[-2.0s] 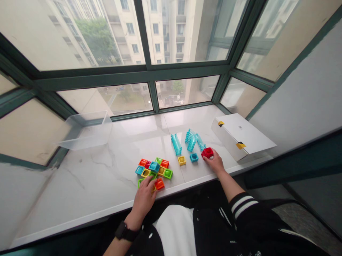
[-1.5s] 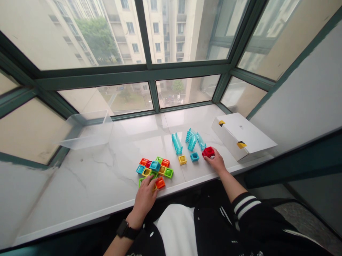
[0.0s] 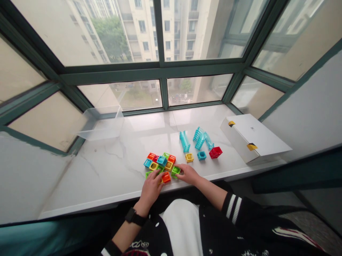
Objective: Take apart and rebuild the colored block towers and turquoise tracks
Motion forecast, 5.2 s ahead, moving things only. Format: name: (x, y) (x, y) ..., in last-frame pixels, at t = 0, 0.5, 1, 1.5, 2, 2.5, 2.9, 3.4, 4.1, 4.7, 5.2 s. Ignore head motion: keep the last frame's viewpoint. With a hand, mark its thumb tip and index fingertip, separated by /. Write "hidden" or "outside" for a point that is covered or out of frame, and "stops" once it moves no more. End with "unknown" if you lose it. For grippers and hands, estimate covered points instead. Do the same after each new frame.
green cube block: (176, 171) (186, 170) (176, 172) (175, 174) (176, 172) (176, 171) (179, 171) (197, 169) (194, 170) stops
left hand: (161, 182)/(165, 173) (156, 181)/(159, 172) (172, 175)/(171, 168) (174, 176)/(174, 169) (172, 173)/(173, 167) (173, 173)/(173, 167) (174, 174)/(173, 168) (156, 172)/(156, 168) (155, 173)/(155, 169) (153, 174)/(152, 169) (151, 174)/(150, 169)
right hand: (176, 176)/(173, 166) (187, 171)/(185, 165) (177, 178)/(172, 166) (177, 179)/(174, 165) (180, 174)/(177, 169) (177, 179)/(177, 161) (177, 178)/(176, 164) (195, 173)/(197, 163) (193, 174)/(194, 166) stops

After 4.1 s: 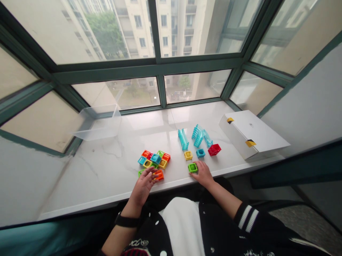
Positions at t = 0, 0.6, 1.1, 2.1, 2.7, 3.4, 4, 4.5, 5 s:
orange cube block: (159, 175) (159, 175) (159, 175) (159, 175) (159, 175) (160, 178) (170, 167) (181, 164) (173, 173)
left hand: (153, 172)/(153, 168) (151, 173)/(151, 168) (149, 173)/(149, 168) (150, 177)/(148, 169) (151, 184)/(148, 174) (153, 185)/(155, 177) (155, 181)/(154, 176) (158, 178)/(155, 170) (174, 181)/(169, 170)
right hand: (192, 172)/(193, 164) (192, 172)/(193, 163) (192, 172)/(193, 161) (193, 168)/(194, 158) (175, 172)/(171, 170) (164, 178)/(158, 174) (174, 170)/(171, 161) (184, 168)/(183, 159) (175, 178)/(174, 167)

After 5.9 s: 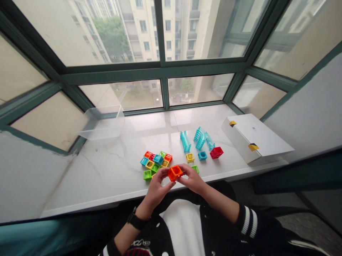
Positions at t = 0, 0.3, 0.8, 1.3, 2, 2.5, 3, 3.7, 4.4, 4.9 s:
orange cube block: (175, 173) (176, 173) (190, 163) (213, 162) (208, 167) stops
left hand: (174, 181)/(170, 170) (175, 180)/(170, 170) (167, 179)/(165, 168) (157, 176)/(156, 169) (157, 176)/(156, 171) (156, 176)/(156, 172) (156, 176)/(155, 172) (154, 176)/(153, 172) (157, 181)/(154, 173) (158, 181)/(157, 175)
right hand: (175, 178)/(174, 169) (173, 182)/(173, 165) (188, 169)/(190, 155) (210, 166)/(215, 156) (206, 171)/(208, 162) (206, 171)/(208, 162) (206, 171)/(208, 162) (205, 172)/(208, 161) (207, 166)/(206, 157) (199, 169)/(197, 161)

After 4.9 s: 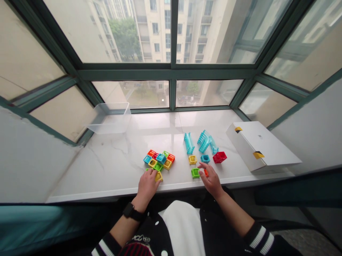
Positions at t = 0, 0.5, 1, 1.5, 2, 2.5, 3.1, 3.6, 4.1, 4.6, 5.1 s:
yellow cube block: (159, 176) (160, 178) (165, 169) (184, 164) (193, 162) (202, 157) (193, 157) stops
left hand: (159, 179)/(158, 174) (159, 182)/(160, 175) (163, 173)/(160, 165) (185, 170)/(181, 160) (194, 168)/(190, 159) (190, 163)/(187, 155) (190, 163)/(190, 156) stops
right hand: (201, 172)/(199, 163) (199, 172)/(199, 164) (194, 174)/(193, 168) (188, 174)/(187, 162) (196, 167)/(193, 155) (204, 161)/(202, 152) (197, 160)/(193, 152) stops

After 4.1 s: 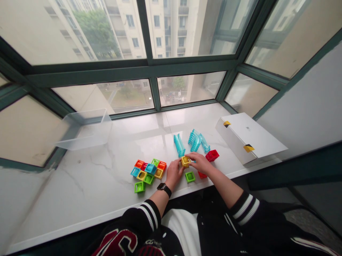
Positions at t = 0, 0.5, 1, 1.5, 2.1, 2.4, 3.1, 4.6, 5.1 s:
green cube block: (139, 188) (139, 188) (139, 188) (139, 188) (142, 187) (142, 186) (147, 191) (170, 177) (167, 175)
left hand: (183, 167)/(182, 160) (183, 168)/(182, 159) (183, 168)/(182, 159) (162, 184)/(164, 178) (145, 187)/(141, 178) (144, 187)/(144, 179) (151, 192)/(148, 182) (173, 182)/(167, 172) (168, 179)/(164, 173)
right hand: (189, 164)/(183, 156) (189, 163)/(184, 156) (190, 163)/(183, 155) (189, 165)/(185, 152) (193, 167)/(190, 160) (197, 168)/(193, 162) (193, 171)/(189, 167) (174, 184)/(171, 177) (175, 186)/(168, 181)

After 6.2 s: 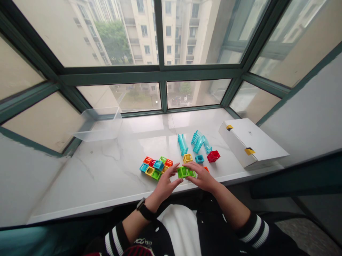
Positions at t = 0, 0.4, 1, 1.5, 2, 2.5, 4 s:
green cube block: (183, 172) (197, 166) (191, 171) stops
left hand: (182, 180)/(179, 164) (191, 183)/(188, 169) (188, 179)/(188, 171) stops
right hand: (187, 176)/(182, 165) (201, 171)/(198, 161) (196, 175)/(190, 166) stops

